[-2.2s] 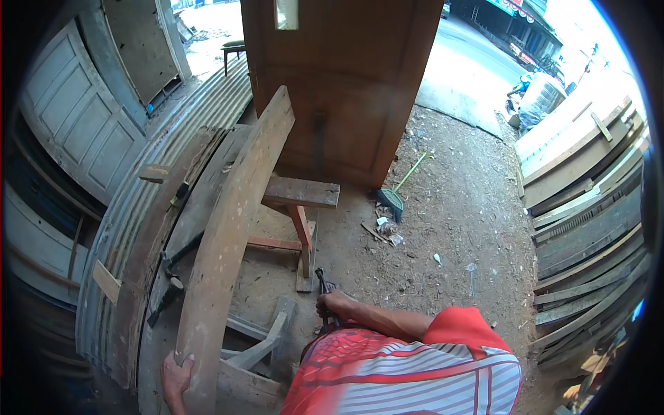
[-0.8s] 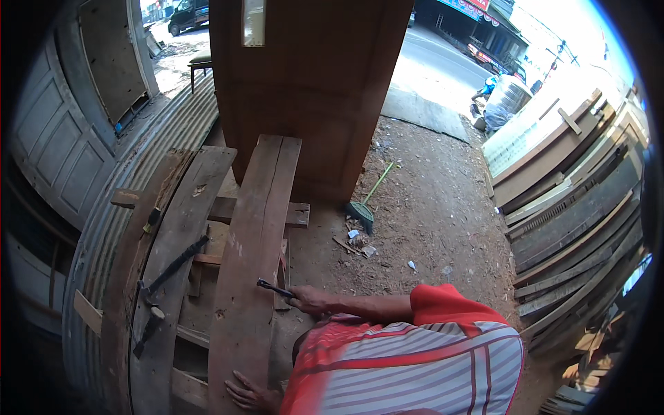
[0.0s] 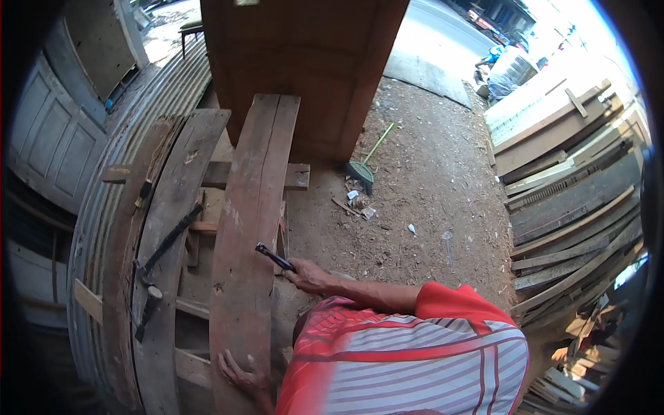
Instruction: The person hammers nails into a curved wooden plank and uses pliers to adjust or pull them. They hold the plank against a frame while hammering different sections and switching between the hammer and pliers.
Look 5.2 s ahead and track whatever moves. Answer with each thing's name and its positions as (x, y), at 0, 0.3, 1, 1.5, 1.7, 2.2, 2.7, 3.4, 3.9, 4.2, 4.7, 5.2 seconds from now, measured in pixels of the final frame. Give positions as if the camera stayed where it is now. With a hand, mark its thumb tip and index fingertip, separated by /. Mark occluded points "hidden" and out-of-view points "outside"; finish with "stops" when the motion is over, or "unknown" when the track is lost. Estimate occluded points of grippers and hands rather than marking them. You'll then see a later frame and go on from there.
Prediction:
long reddish-brown wooden plank: (242, 294) (249, 303) (255, 309) (254, 292) stops
black pincer pliers: (278, 259) (292, 231) (297, 198) (293, 179) (290, 179) (290, 201) (287, 212) (281, 217) (277, 219) (281, 219) (299, 252) (296, 252)
black and yellow-green screwdriver: (142, 196) (142, 196) (142, 196) (142, 196) (142, 196) (142, 196) (142, 196) hidden hidden (204, 272) (202, 262) (203, 270)
left hand: (248, 357)/(223, 351) (211, 345)/(204, 349) (210, 341)/(213, 349) (209, 310)/(210, 322) (226, 297)/(206, 303) (241, 292)/(208, 293) (237, 292)/(209, 292) (153, 187)/(137, 174) unknown
right hand: (283, 273)/(288, 270) (288, 241)/(297, 246) (289, 207)/(297, 213) (287, 186)/(298, 190) (289, 189)/(304, 191) (294, 213)/(304, 208) (297, 225)/(296, 213) (294, 230)/(294, 218) (291, 232)/(294, 222) (291, 233)/(293, 223) (304, 264)/(310, 257) (300, 265)/(306, 256)

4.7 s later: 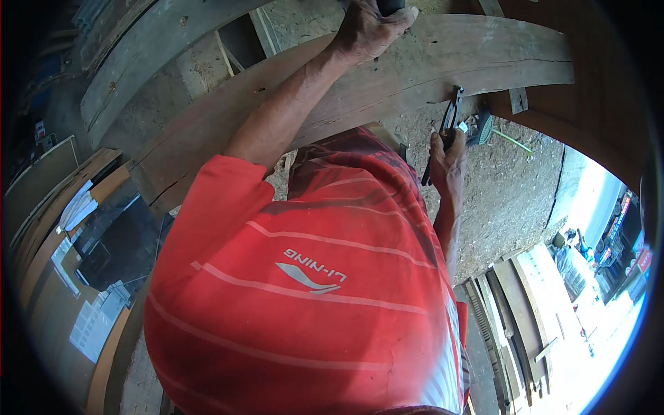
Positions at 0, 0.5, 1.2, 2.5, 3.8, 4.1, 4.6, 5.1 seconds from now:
black pincer pliers: (449, 124) (448, 121) (447, 116) (445, 116) outside outside outside hidden
claw hammer with black handle: outside outside outside outside outside outside (488, 57) (477, 157)
black and yellow-green screwdriver: (388, 8) (378, 13) (378, 19) (369, 24) (295, 75) (238, 10) outside outside
left hand: (417, 12)/(403, 6) (406, 13)/(393, 9) (405, 17)/(395, 8) (392, 33)/(377, 14) (314, 85)/(311, 52) (261, 15)/outside outside outside
right hand: (436, 134)/(444, 136) (435, 130)/(443, 131) (432, 130)/(445, 126) (431, 129)/(440, 129) outside outside (488, 65)/(481, 77) (463, 160)/(457, 171)

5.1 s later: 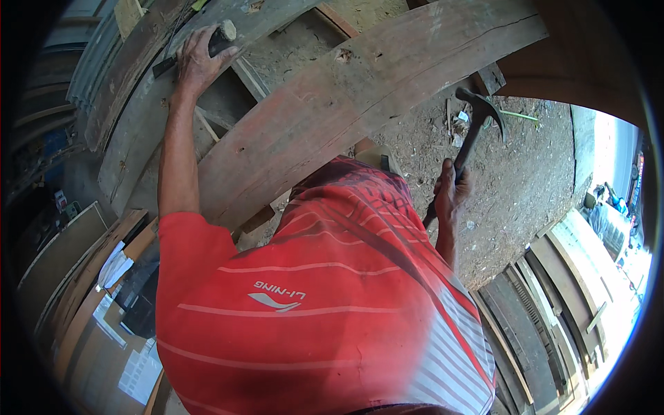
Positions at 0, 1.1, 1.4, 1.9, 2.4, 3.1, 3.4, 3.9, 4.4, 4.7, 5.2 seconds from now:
claw hammer with black handle: (466, 150) (456, 135) (481, 134) (460, 134) (455, 144) (563, 146) (477, 111) (473, 107) (476, 110) (538, 115) (485, 131)
chisel with mushroomed handle end: (194, 50) (382, 34) (383, 46) (386, 59) (389, 56) (394, 51) (405, 52) (404, 51) (403, 54) (407, 55) (392, 63)
left hand: (228, 42)/(215, 20) (424, 25)/(408, 3) (414, 60)/(410, 50) (431, 78)/(425, 52) (416, 62)/(423, 40) (432, 69)/(428, 46) (432, 70)/(428, 47) (436, 65)/(430, 44) (435, 68)/(430, 46) (439, 72)/(433, 50) (434, 70)/(427, 44)
right hand: (447, 161)/(446, 172) (444, 146)/(439, 156) (461, 142)/(456, 145) (440, 144)/(439, 152) (438, 157)/(437, 157) (535, 139)/(532, 135) (482, 124)/(487, 130) (475, 119)/(480, 126) (466, 120)/(476, 126) (508, 107)/(506, 115) (471, 130)/(470, 142)

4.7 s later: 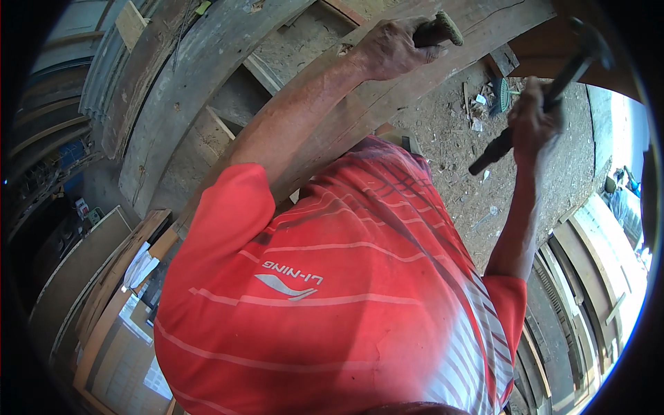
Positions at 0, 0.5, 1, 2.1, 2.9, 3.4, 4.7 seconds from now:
claw hammer with black handle: (550, 95) (499, 114) (488, 133) (454, 140) (455, 141) (465, 114) outside
chisel with mushroomed handle end: (413, 41) (402, 50) (333, 43) (284, 100) (259, 109) (257, 121) (237, 131)
left hand: (445, 56)/(438, 33) (442, 54)/(432, 28) (372, 69)/(355, 42) (330, 94)/(300, 74) (241, 45)/(255, 61) (232, 76)/(219, 67) (255, 73)/(266, 89)
right hand: (518, 88)/(518, 96) (484, 114)/(484, 126) (477, 131)/(476, 145) (444, 141)/(446, 154) (445, 148)/(449, 160) (454, 126)/(458, 133) (218, 20)/outside

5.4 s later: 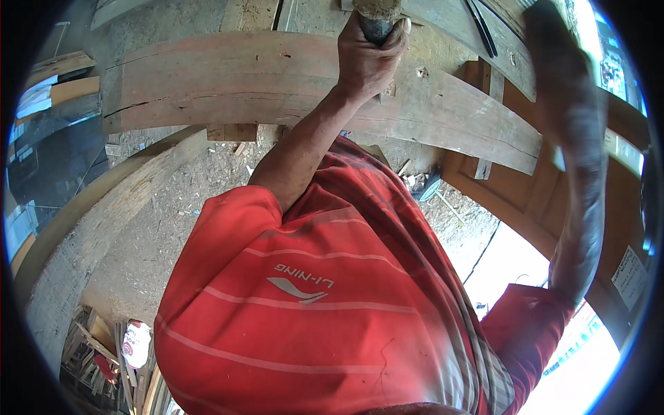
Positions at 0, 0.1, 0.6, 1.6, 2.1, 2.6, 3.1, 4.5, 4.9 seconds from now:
long reddish-brown wooden plank: (368, 102) (368, 102) (368, 102) (368, 102) (368, 102) (368, 102) (368, 102) (363, 21) (383, 23)
claw hammer with black handle: (550, 47) (466, 43) (532, 78) (455, 194) (433, 194) (412, 198) (409, 192) (380, 208) (369, 185)
chisel with mushroomed handle end: (376, 33) (378, 35) (340, 57) (364, 65) (352, 10) outside outside stops
left hand: (408, 28)/(393, 40) (404, 26)/(392, 39) (340, 20)/(338, 27) (396, 88)/(389, 56) (382, 31)/(384, 8) outside (362, 50)/(387, 7) (381, 18)/(397, 8) (407, 36)/(412, 27)
right hand: (513, 51)/(510, 20) (486, 59)/(481, 31) (514, 88)/(524, 99) (447, 195)/(441, 202) (425, 198)/(421, 206) (403, 203)/(400, 204) (398, 203)/(395, 207) (376, 207)/(373, 208) (361, 194)/(360, 196)

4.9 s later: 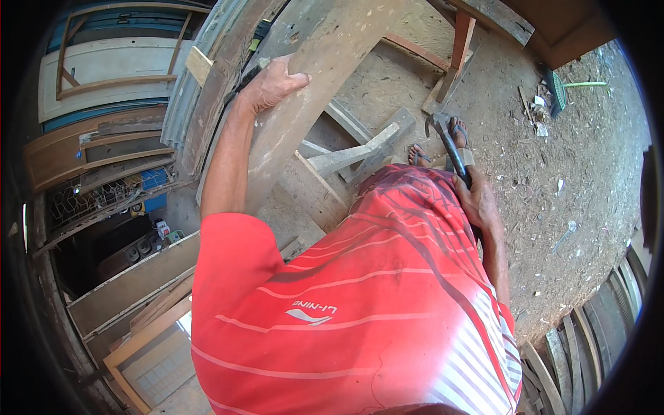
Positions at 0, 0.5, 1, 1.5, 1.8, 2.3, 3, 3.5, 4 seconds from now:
long reddish-brown wooden plank: (299, 93) (324, 73) (345, 50) (342, 45) (343, 46) (323, 57) (319, 69) (331, 57) (353, 68)
claw hammer with black handle: (458, 164) (458, 159) (448, 156) (445, 150) (442, 132) (457, 145) (430, 138) (507, 134) (503, 104)
left hand: (310, 80)/(314, 64) (321, 89)/(315, 61) (313, 85)/(310, 59) (308, 78)/(304, 56) (310, 76)/(300, 46) (311, 71)/(292, 34) (316, 84)/(282, 36) (328, 86)/(285, 49) (327, 129)/(306, 87)
right hand: (456, 178)/(463, 178) (457, 182)/(465, 178) (446, 176)/(455, 174) (444, 170)/(449, 165) (442, 155)/(452, 149) (455, 167)/(461, 161) (436, 154)/(439, 141) (504, 135)/(508, 141) (505, 110)/(510, 116)

